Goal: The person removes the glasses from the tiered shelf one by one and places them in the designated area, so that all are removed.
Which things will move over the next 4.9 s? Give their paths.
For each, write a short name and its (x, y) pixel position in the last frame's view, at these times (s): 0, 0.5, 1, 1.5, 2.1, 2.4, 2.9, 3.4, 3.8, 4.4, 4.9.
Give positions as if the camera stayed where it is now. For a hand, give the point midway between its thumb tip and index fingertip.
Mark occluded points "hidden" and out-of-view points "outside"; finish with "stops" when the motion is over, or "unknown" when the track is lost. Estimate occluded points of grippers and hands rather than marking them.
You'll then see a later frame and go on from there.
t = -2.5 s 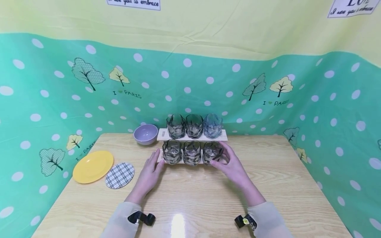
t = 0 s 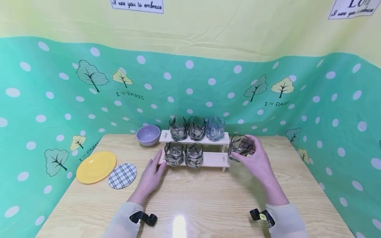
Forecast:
right hand: (238, 144) (246, 142) (245, 141) (244, 144) (243, 146) (242, 146) (243, 146) (244, 146) (247, 144) (235, 142) (215, 144)

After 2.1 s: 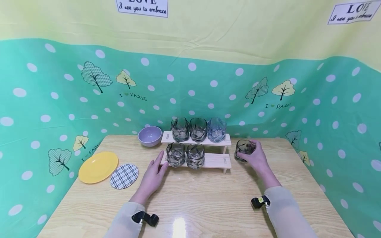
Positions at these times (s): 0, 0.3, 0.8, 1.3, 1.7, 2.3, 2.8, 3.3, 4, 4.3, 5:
right hand: (244, 147) (243, 148) (244, 147) (245, 147) (248, 146) (236, 143) (217, 145) (204, 148) (197, 155) stops

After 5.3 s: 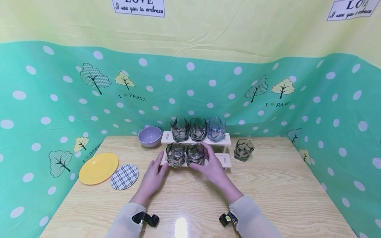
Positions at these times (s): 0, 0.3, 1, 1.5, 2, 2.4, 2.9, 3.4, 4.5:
smoky gray faceted glass: (195, 155) (195, 156) (197, 156) (200, 155) (207, 155) (218, 155) (239, 154) (261, 151) (268, 150)
right hand: (193, 154) (193, 154) (194, 155) (199, 154) (207, 153) (217, 154) (239, 152) (261, 148) (269, 145)

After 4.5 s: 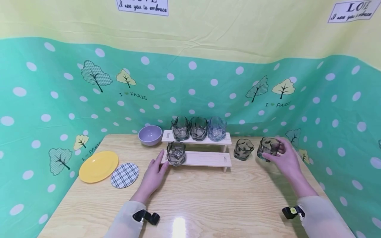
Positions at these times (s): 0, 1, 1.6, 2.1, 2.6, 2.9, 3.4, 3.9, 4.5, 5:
right hand: (269, 145) (264, 150) (264, 150) (264, 150) (266, 144) (260, 141) (243, 140) (221, 144) (200, 147) (186, 150)

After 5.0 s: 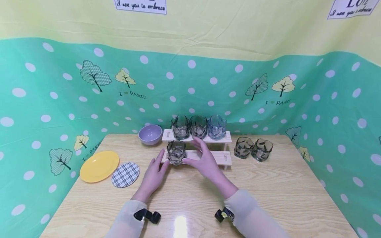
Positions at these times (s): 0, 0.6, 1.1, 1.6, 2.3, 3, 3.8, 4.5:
smoky gray faceted glass: (176, 152) (176, 152) (176, 152) (177, 152) (177, 152) (179, 153) (190, 156) (205, 159)
right hand: (186, 148) (178, 150) (176, 150) (174, 150) (174, 150) (176, 152) (187, 156) (203, 157)

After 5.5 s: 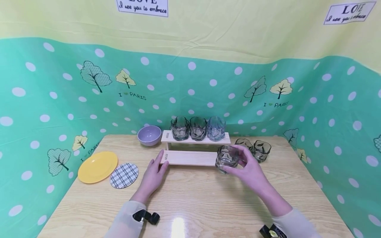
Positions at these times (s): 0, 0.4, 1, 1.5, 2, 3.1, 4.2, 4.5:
smoky gray faceted glass: (227, 159) (237, 157) (259, 155) (275, 151) (283, 150) (281, 153) stops
right hand: (226, 157) (237, 156) (259, 153) (276, 148) (285, 146) (285, 150) (282, 152) (282, 151)

